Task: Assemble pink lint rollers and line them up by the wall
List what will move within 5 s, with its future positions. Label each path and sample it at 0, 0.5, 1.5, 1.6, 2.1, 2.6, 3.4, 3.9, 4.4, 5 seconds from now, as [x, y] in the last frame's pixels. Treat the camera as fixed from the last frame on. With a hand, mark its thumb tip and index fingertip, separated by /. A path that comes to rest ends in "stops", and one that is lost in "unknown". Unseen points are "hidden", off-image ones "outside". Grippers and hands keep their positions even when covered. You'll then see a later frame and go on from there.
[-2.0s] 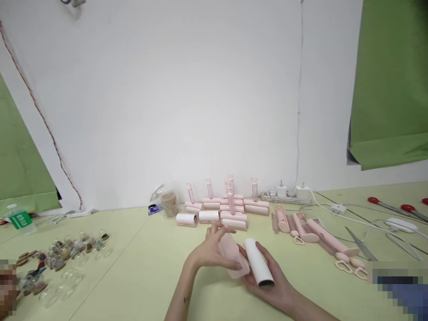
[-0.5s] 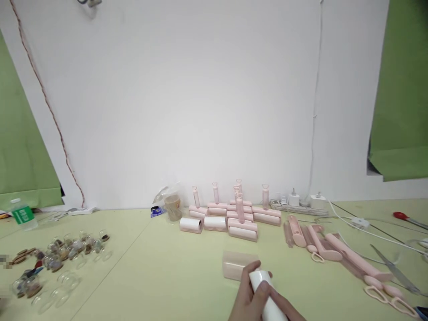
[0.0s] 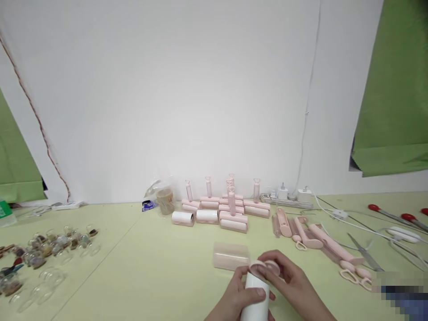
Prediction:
white lint roll: [256, 296] [250, 296] [234, 268] [233, 267] [234, 271] [237, 271] [237, 270] [243, 276] [244, 287] [260, 319]
pink roller frame: [284, 223] [284, 223] [284, 223] [284, 223] [284, 223] [276, 233] [257, 259] [260, 275] [262, 297] [280, 319]
left hand: [263, 290]/[256, 272] [260, 283]/[253, 264] [226, 244]/[236, 251] [228, 244]/[238, 251] [231, 246]/[244, 253] [230, 242]/[240, 253] [227, 243]/[233, 247] [232, 246]/[234, 245] [271, 315]/[247, 257] outside/[266, 307]
right hand: [260, 264]/[259, 264] [263, 280]/[245, 265] [243, 302]/[233, 295] [245, 306]/[234, 299] [243, 316]/[229, 303] [276, 235]/[270, 228] [245, 230]/[241, 238] [245, 234]/[231, 238] [266, 274]/[257, 272] outside

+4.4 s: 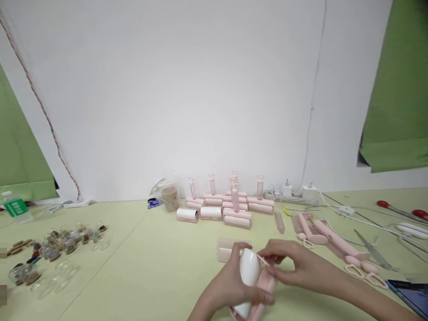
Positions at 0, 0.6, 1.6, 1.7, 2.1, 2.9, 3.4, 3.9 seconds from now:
white lint roll: [247, 278] [263, 307] [246, 251] [249, 260] [254, 272] [262, 283] stops
translucent pink roller cover: [231, 251] [231, 251] [250, 266] [251, 268] [253, 276] [258, 285] [258, 289] [259, 290]
pink roller frame: [265, 287] [282, 308] [248, 238] [248, 248] [253, 259] [261, 270] [262, 272] [263, 273]
translucent pink handle: [280, 221] [280, 221] [280, 221] [280, 221] [273, 230] [257, 251] [263, 245] [263, 249]
left hand: [273, 304]/[251, 250] outside/[268, 298] [239, 271]/[226, 241] [242, 275]/[234, 248] [243, 281]/[236, 253] [250, 294]/[243, 262] [251, 295]/[243, 262] [250, 290]/[243, 256]
right hand: [268, 265]/[260, 264] [296, 316]/[286, 317] [256, 243]/[247, 234] [255, 252]/[246, 244] [265, 220]/[263, 218] [271, 248]/[263, 247] [261, 248]/[260, 244] [263, 262]/[263, 254]

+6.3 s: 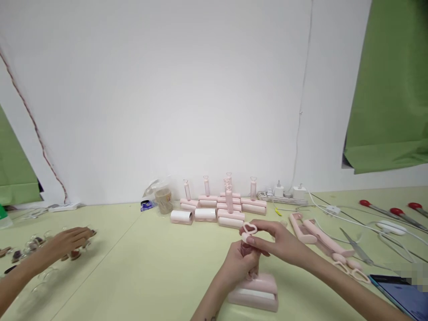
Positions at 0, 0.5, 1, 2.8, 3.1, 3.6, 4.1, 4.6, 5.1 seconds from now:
white lint roll: [253, 296] [254, 296] [258, 298] [255, 215] stops
translucent pink roller cover: [253, 302] [254, 303] [258, 305] [255, 219] stops
pink roller frame: [255, 284] [256, 285] [260, 285] [255, 209] stops
translucent pink handle: [251, 259] [251, 262] [250, 263] [254, 196] stops
pink heart-loop handle cap: [249, 232] [246, 237] [244, 236] [254, 181] stops
white lint roll: [181, 216] [181, 216] [181, 216] [181, 218] [224, 237] [258, 265] [260, 264] [258, 266] [259, 307]
translucent pink roller cover: [181, 221] [181, 221] [181, 221] [181, 223] [221, 243] [234, 250] [229, 258] [211, 253] [211, 253]
left hand: [262, 249]/[261, 262] [264, 263]/[255, 263] [223, 231]/[252, 256] [191, 219]/[169, 214] [228, 257]/[217, 218] [240, 274]/[232, 224] [232, 260]/[225, 240] [235, 259]/[237, 249] [238, 266]/[248, 257]
right hand: [248, 236]/[246, 239] [245, 242]/[246, 248] [233, 239]/[241, 243] [254, 192]/[258, 183] [249, 235]/[236, 240] [256, 244]/[244, 246] [259, 241]/[249, 245] [255, 244]/[247, 254] [238, 272]/[241, 306]

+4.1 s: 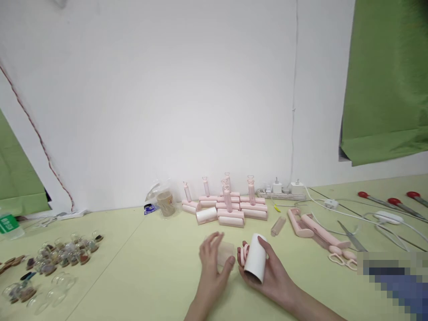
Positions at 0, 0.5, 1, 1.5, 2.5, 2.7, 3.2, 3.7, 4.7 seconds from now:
white lint roll: [255, 259] [253, 260] [253, 297] [252, 283] [231, 245] [222, 257] [221, 258] [222, 261] [235, 277]
translucent pink roller cover: [226, 254] [208, 250] stops
pink roller frame: [297, 225] [297, 225] [297, 225] [297, 225] [297, 225] [297, 225] [276, 241] [245, 265] [252, 280]
left hand: [230, 256]/[224, 238] [233, 255]/[235, 246] [234, 261]/[244, 253] [229, 249]/[237, 242] [222, 238]/[233, 240] [219, 237]/[231, 248] [213, 234]/[219, 241] [214, 235]/[217, 236] [256, 270]/[238, 239]
right hand: [256, 238]/[247, 242] [252, 241]/[244, 250] [236, 267]/[239, 299] [242, 246]/[238, 272] [239, 270]/[219, 258] [243, 280]/[226, 275] [279, 212]/[279, 208] [241, 242]/[236, 248] [255, 247]/[246, 241]

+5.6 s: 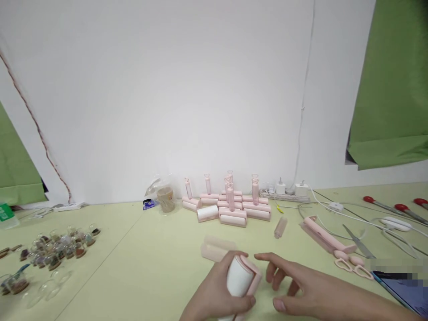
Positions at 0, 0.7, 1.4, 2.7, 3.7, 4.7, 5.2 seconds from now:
white lint roll: [238, 281] [252, 261] [253, 278] hidden [250, 290] stops
translucent pink roller cover: [217, 250] [234, 266] [253, 285] [258, 303] [251, 297] [247, 295] [251, 296]
pink roller frame: [251, 281] [253, 247] [252, 266] [257, 284] [254, 276] stops
translucent pink handle: [280, 227] [280, 227] [279, 229] [259, 249] [249, 258] [244, 256] [244, 259]
pink heart-loop handle cap: [342, 261] [342, 261] [342, 261] [342, 261] [309, 222] [242, 236] [241, 232]
right hand: [276, 309]/[255, 266] [264, 253]/[254, 243] [271, 218]/[273, 216] [253, 254]/[262, 251] [307, 242]/[306, 242] [241, 233]/[244, 244] [232, 235]/[223, 246]

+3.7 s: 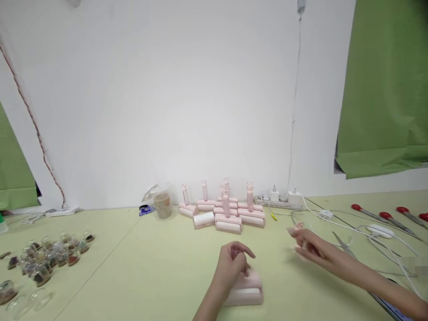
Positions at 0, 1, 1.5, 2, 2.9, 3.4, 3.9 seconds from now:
pink roller frame: [246, 281] [243, 280] [244, 281] [247, 283] [241, 287] [242, 282] [223, 275]
pink heart-loop handle cap: [298, 228] [233, 240] stops
left hand: [245, 257]/[247, 252] [243, 263]/[245, 266] [225, 240]/[243, 257] [230, 234]/[240, 256] [222, 241]/[243, 260] [234, 239]/[240, 254] [236, 248]/[242, 259]
right hand: [297, 248]/[297, 248] [234, 239]/[237, 249] [226, 241]/[217, 251] [226, 249]/[216, 256] [220, 240]/[210, 250] [223, 250]/[211, 259] [227, 257]/[225, 268]

